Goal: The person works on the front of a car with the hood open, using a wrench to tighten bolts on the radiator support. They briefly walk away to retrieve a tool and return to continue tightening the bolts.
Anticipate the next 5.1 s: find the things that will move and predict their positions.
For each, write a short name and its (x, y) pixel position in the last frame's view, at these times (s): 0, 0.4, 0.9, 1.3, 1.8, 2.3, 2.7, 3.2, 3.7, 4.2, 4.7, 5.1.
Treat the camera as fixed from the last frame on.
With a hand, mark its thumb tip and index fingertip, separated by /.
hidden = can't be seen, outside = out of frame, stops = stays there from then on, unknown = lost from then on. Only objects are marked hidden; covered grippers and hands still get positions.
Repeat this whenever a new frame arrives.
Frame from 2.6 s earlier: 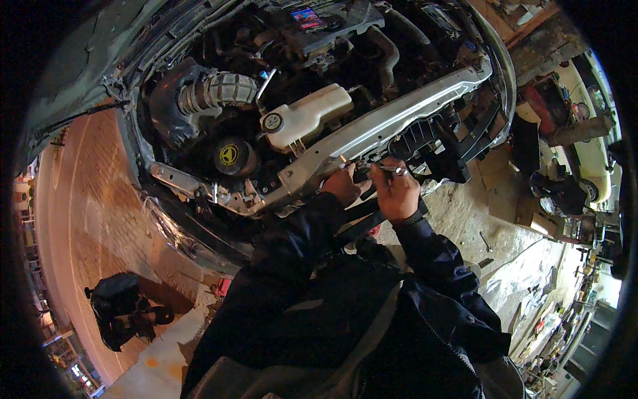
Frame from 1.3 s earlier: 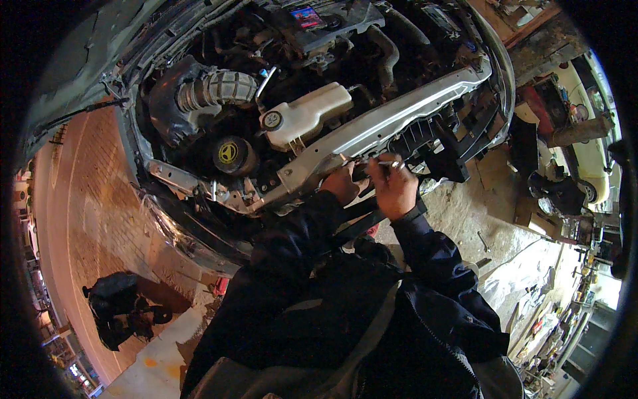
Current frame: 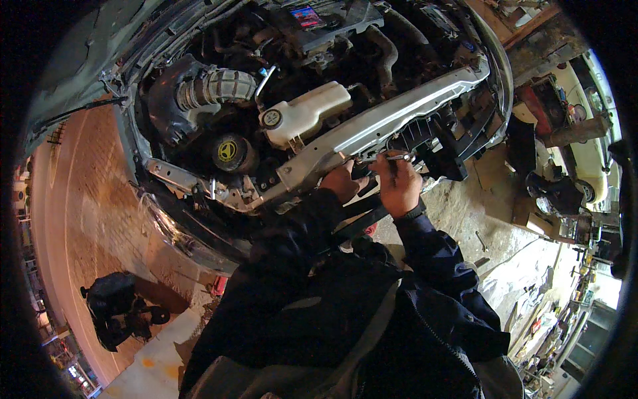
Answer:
silver L-shaped socket wrench: (387, 159) (383, 151) (383, 162) (384, 149) (381, 164) (387, 150) (375, 168) (389, 150) (380, 160) (386, 159) (381, 151) (380, 164)
right hand: (379, 159)/(384, 157) (387, 143)/(386, 147) (374, 164)/(379, 159) (392, 140)/(387, 146) (372, 164)/(376, 161) (393, 145)/(389, 150) (370, 167)/(373, 162) (394, 147)/(390, 149) (373, 160)/(377, 158) (381, 159)/(385, 156) (390, 139)/(386, 147) (371, 166)/(375, 162)

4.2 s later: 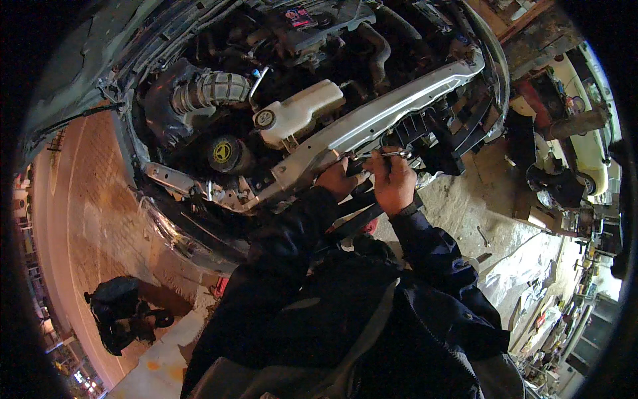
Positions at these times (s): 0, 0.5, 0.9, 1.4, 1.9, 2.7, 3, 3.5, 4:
silver L-shaped socket wrench: (381, 155) (376, 148) (375, 160) (366, 165) (385, 147) (384, 145) (371, 162) (379, 147) (366, 168)
right hand: (375, 155)/(379, 152) (385, 135)/(381, 143) (365, 162)/(370, 159) (359, 165)/(363, 161) (389, 145)/(388, 148) (392, 139)/(390, 142) (363, 162)/(369, 159) (392, 136)/(390, 140) (359, 168)/(365, 162)

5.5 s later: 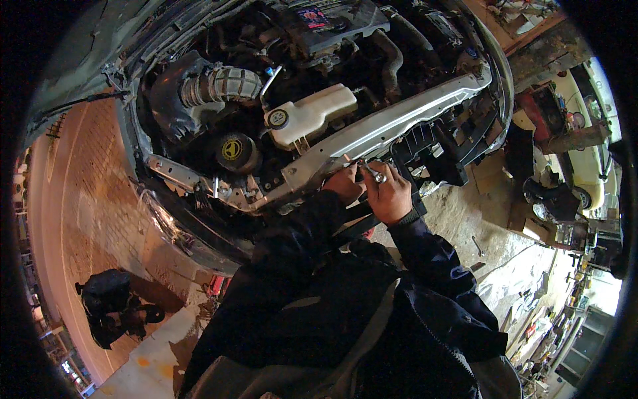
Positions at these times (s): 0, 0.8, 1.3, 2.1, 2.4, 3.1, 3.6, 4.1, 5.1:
silver L-shaped socket wrench: (372, 172) (377, 169) (384, 162) (379, 167) (393, 150) (375, 168) (393, 158) (387, 157) (382, 159)
right hand: (365, 175)/(369, 169) (369, 171)/(374, 168) (376, 163)/(380, 163) (372, 166)/(378, 163) (403, 142)/(400, 147) (371, 167)/(377, 165) (389, 157)/(391, 157) (381, 159)/(385, 158) (376, 163)/(382, 159)

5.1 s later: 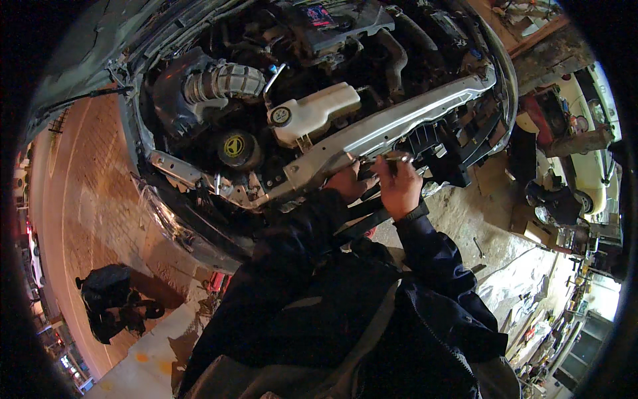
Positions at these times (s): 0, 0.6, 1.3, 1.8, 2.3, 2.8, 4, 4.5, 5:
silver L-shaped socket wrench: (385, 159) (388, 164) (393, 155) (389, 152) (387, 164) (395, 150) (382, 167) (398, 152) (392, 151)
right hand: (379, 162)/(385, 158) (381, 163)/(385, 160) (389, 155)/(394, 155) (400, 141)/(395, 147) (379, 165)/(383, 163) (405, 145)/(403, 147) (374, 167)/(382, 163) (399, 149)/(396, 152) (387, 151)/(385, 154)

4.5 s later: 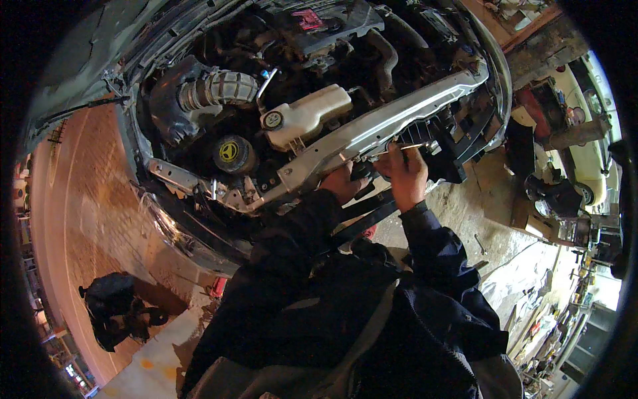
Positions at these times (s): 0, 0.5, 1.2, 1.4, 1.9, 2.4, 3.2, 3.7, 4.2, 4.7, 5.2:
silver L-shaped socket wrench: (391, 151) (385, 151) (377, 156) (380, 151) (373, 165) (364, 172) (372, 164) (362, 173) (371, 165) (384, 161) (364, 169)
right hand: (392, 148)/(389, 151) (380, 150)/(378, 154) (371, 153)/(375, 152) (390, 143)/(386, 148) (363, 167)/(368, 163) (358, 173)/(363, 166) (363, 164)/(368, 162) (357, 172)/(360, 168) (361, 168)/(363, 159) (376, 160)/(379, 160) (360, 170)/(362, 164)

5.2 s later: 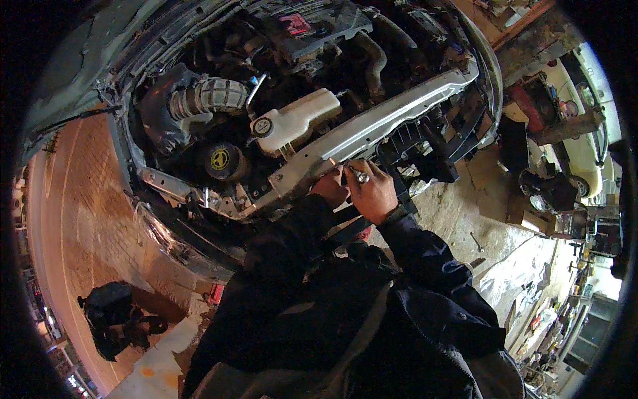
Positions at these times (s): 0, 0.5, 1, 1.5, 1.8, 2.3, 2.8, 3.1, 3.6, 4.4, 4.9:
silver L-shaped socket wrench: (355, 173) (382, 153) (353, 171) (362, 153) (372, 162) (357, 171) (362, 152) (376, 156) (357, 168) (351, 163) (347, 160)
left hand: (354, 185)/(339, 162) (359, 183)/(341, 164) (353, 188)/(344, 164) (359, 187)/(349, 162) (359, 183)/(342, 163) (354, 184)/(342, 161) (361, 182)/(351, 159) (362, 182)/(342, 158) (357, 182)/(340, 158) (366, 144)/(362, 157) (321, 154)/(327, 174)
right hand: (351, 174)/(352, 168) (373, 154)/(373, 156) (348, 171)/(350, 167) (370, 140)/(365, 145) (368, 161)/(368, 162) (349, 171)/(352, 169) (372, 140)/(368, 143) (373, 153)/(372, 156) (350, 169)/(353, 165) (348, 184)/(346, 166) (359, 181)/(352, 176)

